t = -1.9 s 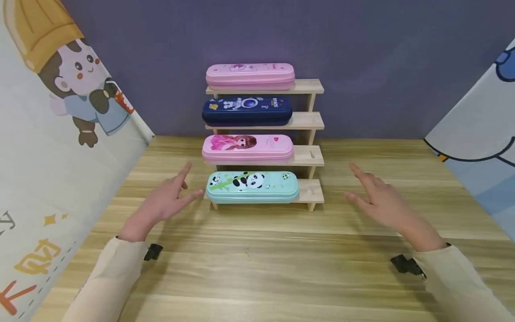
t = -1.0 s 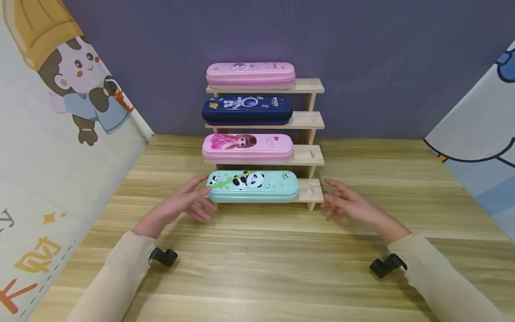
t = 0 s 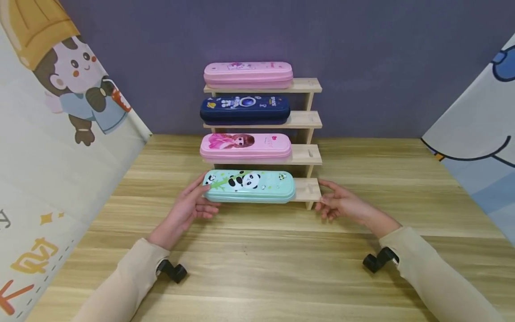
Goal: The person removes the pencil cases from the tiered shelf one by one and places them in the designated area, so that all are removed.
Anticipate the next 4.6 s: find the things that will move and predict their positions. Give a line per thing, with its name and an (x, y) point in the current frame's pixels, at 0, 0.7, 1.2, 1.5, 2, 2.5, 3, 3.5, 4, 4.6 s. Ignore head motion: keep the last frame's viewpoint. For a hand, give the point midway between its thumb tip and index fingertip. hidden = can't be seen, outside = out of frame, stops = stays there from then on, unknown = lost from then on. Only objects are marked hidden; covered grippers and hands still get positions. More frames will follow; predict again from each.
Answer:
mint green panda pencil case: (249, 185) (246, 191) (244, 198) (237, 193) (209, 160) (175, 139) (148, 132) (137, 136) (134, 138) (136, 145)
left hand: (208, 180) (205, 186) (204, 190) (196, 191) (166, 178) (141, 173) (122, 170) (117, 171) stops

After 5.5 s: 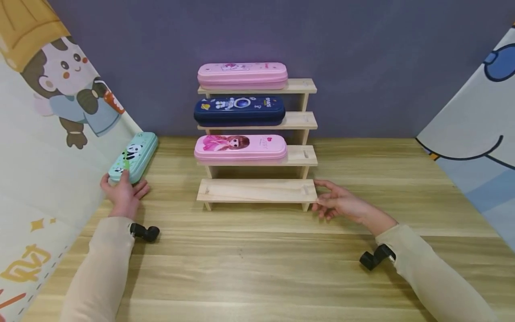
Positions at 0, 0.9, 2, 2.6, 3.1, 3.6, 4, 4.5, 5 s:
left hand: (115, 172) (119, 170) (127, 159) (180, 145) (200, 142) (205, 150) (205, 154) (206, 156) (196, 159)

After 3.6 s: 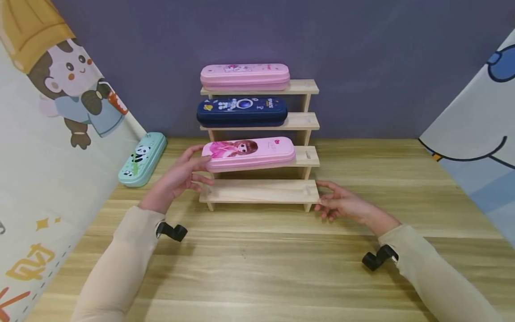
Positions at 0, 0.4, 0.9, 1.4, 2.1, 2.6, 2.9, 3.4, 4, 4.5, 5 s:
pink pencil case with girl picture: (248, 154) (247, 156) (246, 157) (237, 154) (218, 159) (199, 162) (187, 163) (176, 163) (156, 155) (156, 149) (163, 152)
left hand: (207, 150) (208, 155) (208, 156) (198, 160) (177, 168) (157, 174) (147, 177) (136, 179) (121, 179) (128, 179) (143, 180)

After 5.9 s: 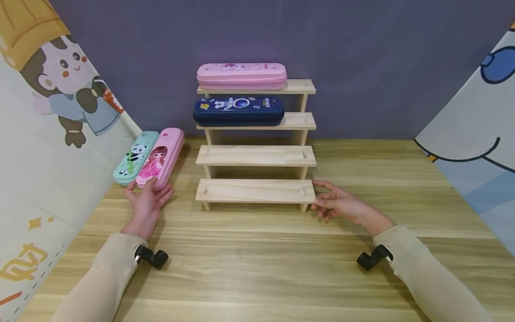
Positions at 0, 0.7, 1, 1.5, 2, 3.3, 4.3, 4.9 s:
navy astronaut pencil case: (238, 110) (238, 110) (238, 110) (238, 110) (238, 110) (238, 110) (248, 113) (258, 120)
left hand: (145, 179) (144, 175) (142, 176) (153, 177) (140, 179) (170, 125) (202, 111) (224, 118)

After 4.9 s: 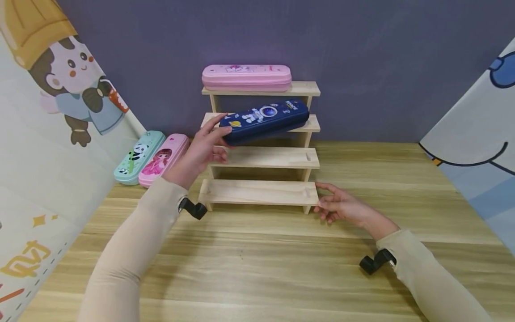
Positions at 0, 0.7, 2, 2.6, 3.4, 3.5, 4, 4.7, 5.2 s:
navy astronaut pencil case: (262, 122) (261, 124) (231, 128) (215, 129) (186, 134) (184, 135) (172, 137) (171, 149) (181, 159)
left hand: (228, 119) (228, 132) (196, 145) (180, 147) (157, 159) (154, 160) (146, 164) (150, 172) (161, 177)

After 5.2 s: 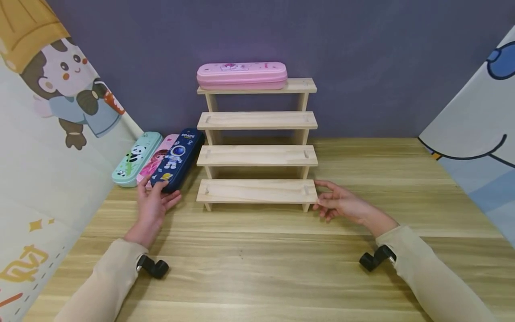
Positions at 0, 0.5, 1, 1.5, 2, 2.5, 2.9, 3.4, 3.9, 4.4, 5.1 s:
left hand: (158, 179) (161, 181) (162, 180) (160, 179) (157, 178) (153, 184) (139, 169) (140, 133) (171, 98) (193, 77) (208, 79)

